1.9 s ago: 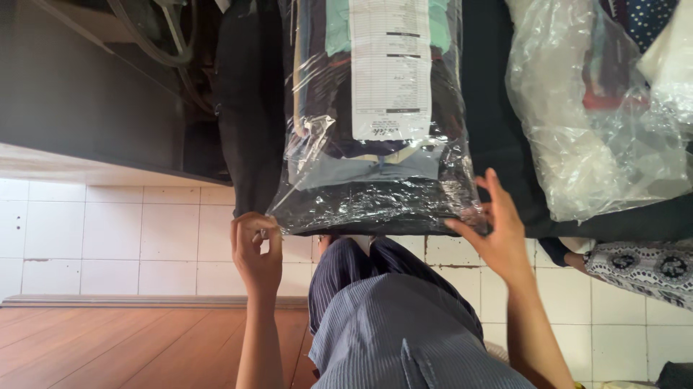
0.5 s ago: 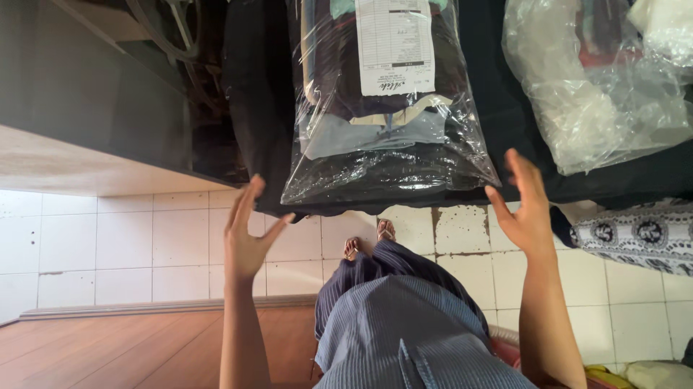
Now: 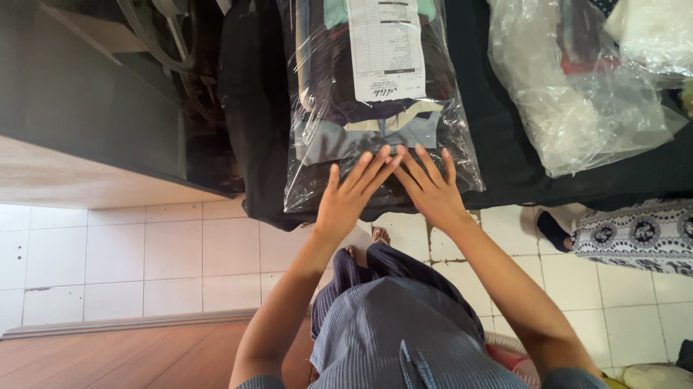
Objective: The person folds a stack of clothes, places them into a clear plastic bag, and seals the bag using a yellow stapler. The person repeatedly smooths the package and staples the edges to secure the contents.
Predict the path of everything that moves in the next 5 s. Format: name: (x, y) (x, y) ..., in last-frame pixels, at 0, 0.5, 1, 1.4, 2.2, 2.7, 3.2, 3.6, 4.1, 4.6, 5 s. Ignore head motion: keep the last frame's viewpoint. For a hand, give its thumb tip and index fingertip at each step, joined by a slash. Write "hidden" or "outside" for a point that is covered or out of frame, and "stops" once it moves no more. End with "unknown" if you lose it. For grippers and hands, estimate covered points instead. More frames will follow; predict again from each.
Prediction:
clear plastic bag of folded clothes with receipt: (376, 86) (377, 84) (379, 85) (377, 84) (376, 78) (374, 70) (372, 66) (367, 68) (370, 74) (369, 86) (366, 92)
left hand: (361, 179)/(394, 157) (356, 168)/(373, 139) (355, 164)/(378, 139) (366, 162)/(380, 136) (355, 166)/(374, 141) (353, 150)/(373, 128) (356, 152)/(374, 132) (353, 148)/(367, 132) (349, 155)/(361, 141) (384, 166)/(409, 149) (396, 196)/(406, 176)
right hand: (416, 183)/(396, 161) (392, 203)/(392, 171) (391, 186)/(391, 165) (400, 171)/(389, 152) (412, 158)/(406, 151) (401, 166)/(405, 148) (418, 159)/(423, 146) (380, 155)/(386, 137) (391, 162)/(393, 140) (440, 185)/(445, 178) (428, 182)/(431, 175)

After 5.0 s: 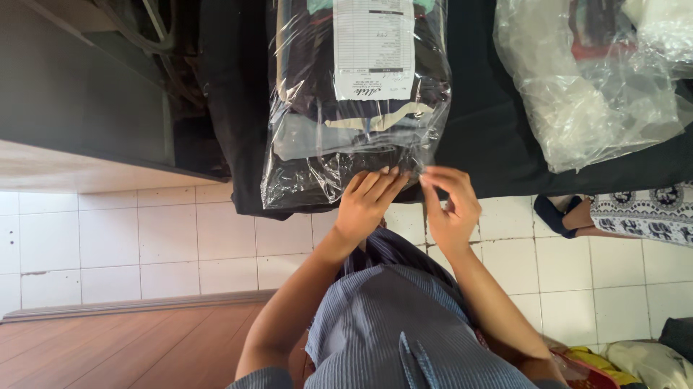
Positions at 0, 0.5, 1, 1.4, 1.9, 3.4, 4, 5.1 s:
clear plastic bag of folded clothes with receipt: (360, 84) (365, 83) (364, 82) (361, 79) (364, 72) (364, 77) (365, 72) (372, 60)
left hand: (390, 195)/(401, 175) (389, 197)/(397, 182) (386, 223)/(382, 202) (279, 180)/(272, 175) (307, 185)/(284, 169) (325, 185)/(286, 186) (336, 176)/(330, 155) (340, 152)/(366, 132)
right hand: (424, 182)/(427, 176) (402, 180)/(394, 142) (402, 188)/(372, 163) (374, 175)/(324, 159) (390, 187)/(358, 173) (392, 185)/(356, 155) (382, 176)/(355, 151) (382, 167)/(371, 154)

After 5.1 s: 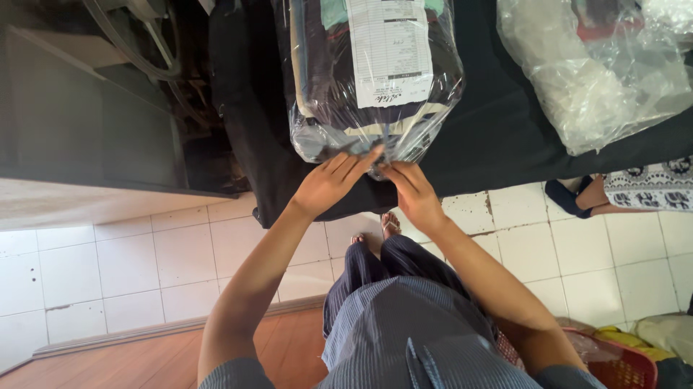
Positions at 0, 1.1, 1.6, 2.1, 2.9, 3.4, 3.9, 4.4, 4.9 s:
clear plastic bag of folded clothes with receipt: (375, 76) (361, 52) (368, 64) (368, 65) (363, 63) (364, 65) (364, 64) (370, 65) (370, 77)
left hand: (351, 169)/(376, 148) (378, 175)/(385, 152) (380, 158)/(384, 150) (387, 161)/(384, 148) (368, 172)/(380, 154) (376, 162)/(376, 152) (382, 171)/(375, 139) (355, 180)/(343, 159) (288, 202)/(293, 197)
right hand: (395, 180)/(384, 168) (387, 185)/(379, 169) (394, 196)/(396, 185) (385, 169)/(390, 147) (392, 160)/(384, 149) (404, 156)/(397, 148) (393, 172)/(400, 146) (394, 179)/(410, 153) (473, 164)/(482, 157)

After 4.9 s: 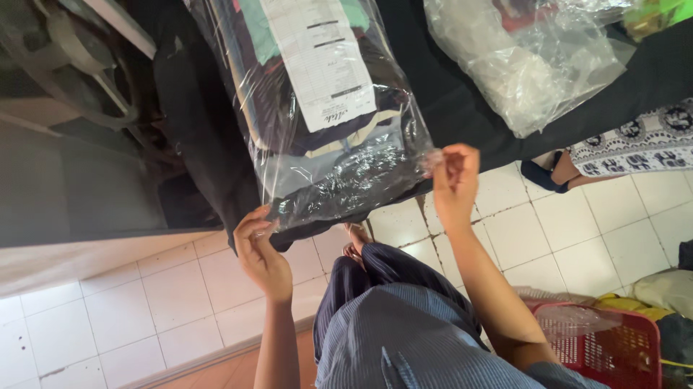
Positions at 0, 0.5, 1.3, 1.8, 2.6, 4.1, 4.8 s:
clear plastic bag of folded clothes with receipt: (323, 95) (333, 116) (338, 122) (341, 118) (332, 111) (321, 87) (320, 84)
left hand: (264, 230)/(267, 224) (268, 229)/(256, 215) (353, 214)/(361, 188) (349, 208)/(352, 183) (343, 183)/(343, 169) (344, 160)/(345, 158) (344, 178)/(340, 158)
right hand: (439, 161)/(446, 153) (442, 171)/(451, 155) (380, 207)/(369, 188) (384, 190)/(379, 182) (407, 161)/(400, 151) (372, 182)/(374, 168) (369, 160)/(363, 157)

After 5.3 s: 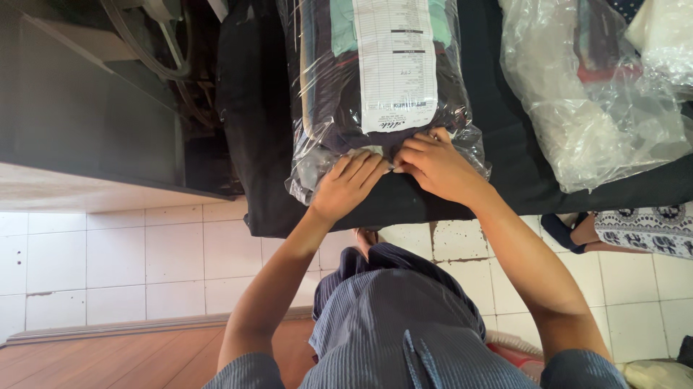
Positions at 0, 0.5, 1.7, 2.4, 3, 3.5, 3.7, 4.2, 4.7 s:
left hand: (372, 175)/(381, 158) (381, 166)/(384, 163) (373, 169)/(379, 154) (376, 161)/(380, 158) (379, 165)/(379, 159) (372, 189)/(389, 168) (368, 182)/(383, 158) (363, 181)/(378, 160) (363, 171)/(372, 151)
right hand: (402, 172)/(399, 167) (397, 190)/(397, 178) (399, 167)/(398, 160) (403, 177)/(396, 161) (395, 163)/(392, 154) stops

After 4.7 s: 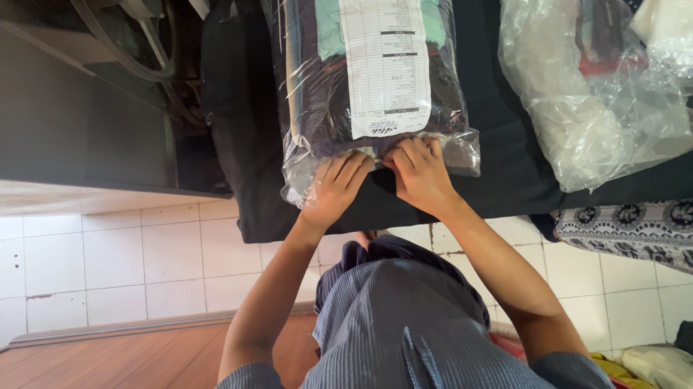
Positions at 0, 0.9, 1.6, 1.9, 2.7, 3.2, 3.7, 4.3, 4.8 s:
clear plastic bag of folded clothes with receipt: (374, 91) (370, 70) (368, 58) (371, 62) (371, 56) (373, 63) (395, 38) (380, 19) outside
left hand: (358, 177)/(368, 156) (367, 170)/(370, 165) (364, 176)/(370, 169) (364, 175)/(371, 169) (367, 174)/(372, 166) (370, 177)/(376, 167) (356, 8)/outside outside outside
right hand: (392, 163)/(391, 161) (398, 169)/(391, 162) (394, 166)/(392, 166) (392, 168)/(392, 166) (398, 169)/(394, 165) (394, 171)/(392, 165) outside (400, 2)/outside (394, 6)/outside

